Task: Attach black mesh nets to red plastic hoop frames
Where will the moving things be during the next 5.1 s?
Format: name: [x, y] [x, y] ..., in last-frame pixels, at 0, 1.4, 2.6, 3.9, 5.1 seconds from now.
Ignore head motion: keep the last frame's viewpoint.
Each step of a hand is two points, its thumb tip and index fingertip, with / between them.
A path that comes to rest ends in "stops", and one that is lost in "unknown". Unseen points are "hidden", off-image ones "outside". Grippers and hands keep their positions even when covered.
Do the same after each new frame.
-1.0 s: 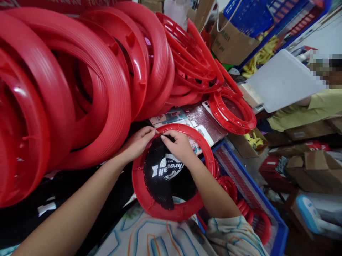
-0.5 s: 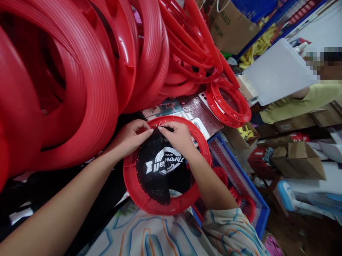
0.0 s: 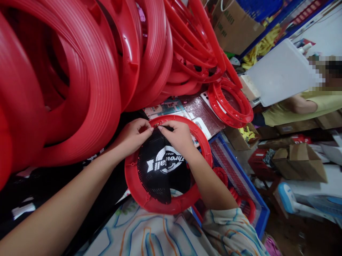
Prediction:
black mesh net with Throw Ball logo: [162, 164] [164, 163] [164, 163] [170, 163] [161, 169]
left hand: [153, 128]/[150, 132] [149, 133]/[159, 124] [150, 135]/[163, 125] [151, 135]/[161, 128] unknown
right hand: [160, 126]/[157, 126] [165, 121]/[165, 124] [174, 120]/[173, 123] [175, 120]/[176, 120] [153, 143]/[158, 137]

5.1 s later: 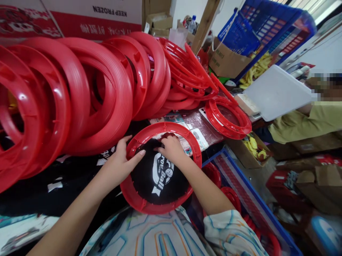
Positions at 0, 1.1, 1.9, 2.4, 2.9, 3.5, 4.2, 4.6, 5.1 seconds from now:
red plastic hoop frame: [161, 168] [158, 160] [157, 157] [157, 157] [158, 158] [158, 158] [158, 158] [160, 157] [161, 159]
black mesh net with Throw Ball logo: [159, 172] [158, 165] [155, 162] [155, 162] [156, 162] [157, 161] [157, 160] [158, 159] [160, 160]
right hand: [154, 147]/[159, 143] [159, 139]/[157, 137] [154, 133]/[154, 133] [149, 135]/[155, 136] [150, 135]/[156, 137] [152, 132]/[154, 132] [153, 126]/[153, 129] [151, 125]/[153, 129] [160, 129]/[159, 129]

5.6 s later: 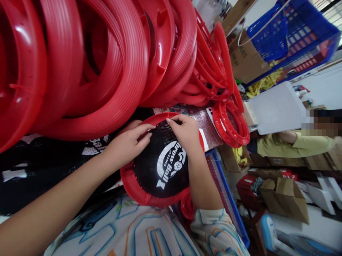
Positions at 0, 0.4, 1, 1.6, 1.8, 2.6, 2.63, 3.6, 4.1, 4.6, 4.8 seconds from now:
red plastic hoop frame: [162, 159] [162, 160] [162, 160] [162, 160] [162, 159] [162, 162] [162, 161] [161, 170] stops
black mesh net with Throw Ball logo: [161, 159] [161, 160] [162, 160] [162, 160] [162, 159] [161, 161] [161, 161] [162, 168] stops
left hand: [151, 134]/[155, 128] [151, 134]/[156, 128] [151, 134]/[156, 129] [151, 134]/[155, 129] [151, 134]/[155, 128] [151, 134]/[156, 129] [151, 134]/[156, 129] [174, 121]/[178, 122] [170, 125]/[166, 128] [166, 122]/[165, 125] [165, 122]/[164, 125]
right hand: [168, 118]/[168, 122] [168, 121]/[168, 123] [178, 119]/[176, 122] [178, 117]/[176, 121] [178, 115]/[177, 120] [177, 118]/[177, 125] [177, 118]/[177, 126] [177, 131]/[175, 132] [174, 129]/[173, 132] [173, 125]/[173, 130] [173, 125]/[173, 129]

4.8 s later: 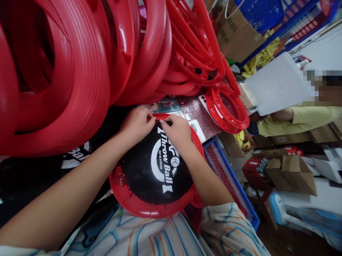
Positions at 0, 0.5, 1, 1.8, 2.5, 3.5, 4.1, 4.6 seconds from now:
left hand: [153, 118]/[153, 120] [153, 118]/[152, 121] [156, 120]/[157, 119] [159, 126]/[165, 120] [159, 125]/[164, 120] [158, 126]/[163, 122] [158, 127]/[164, 122] [155, 127]/[159, 117]
right hand: [162, 120]/[164, 123] [160, 120]/[165, 126] [170, 125]/[172, 129] [170, 116]/[170, 121] [171, 122]/[172, 125] [177, 118]/[177, 122] [178, 120]/[179, 123] [182, 146]/[182, 148]

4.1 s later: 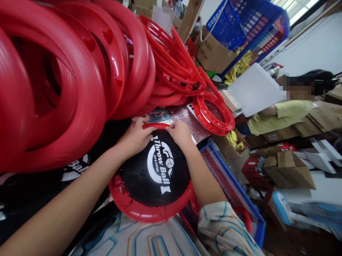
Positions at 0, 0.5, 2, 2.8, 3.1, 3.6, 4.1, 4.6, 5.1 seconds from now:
black mesh net with Throw Ball logo: [154, 169] [156, 166] [160, 170] stops
right hand: [168, 127]/[169, 129] [173, 149]/[174, 152] [159, 132]/[162, 131] [157, 131]/[162, 133] [157, 130]/[163, 131] [159, 132]/[163, 134] [164, 129]/[167, 129] [163, 128]/[166, 127] [165, 131]/[168, 132]

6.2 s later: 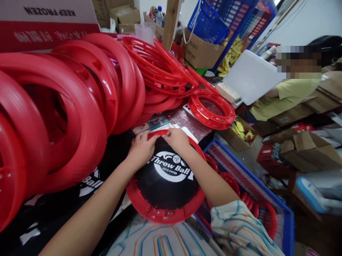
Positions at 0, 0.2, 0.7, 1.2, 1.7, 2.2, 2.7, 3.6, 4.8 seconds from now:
right hand: [163, 135]/[166, 137] [164, 137]/[166, 139] [165, 138]/[161, 138] [169, 135]/[169, 137] [167, 131]/[170, 132] [166, 130]/[169, 132] [175, 134]/[176, 135] [172, 137]/[174, 140] [173, 131]/[176, 127]

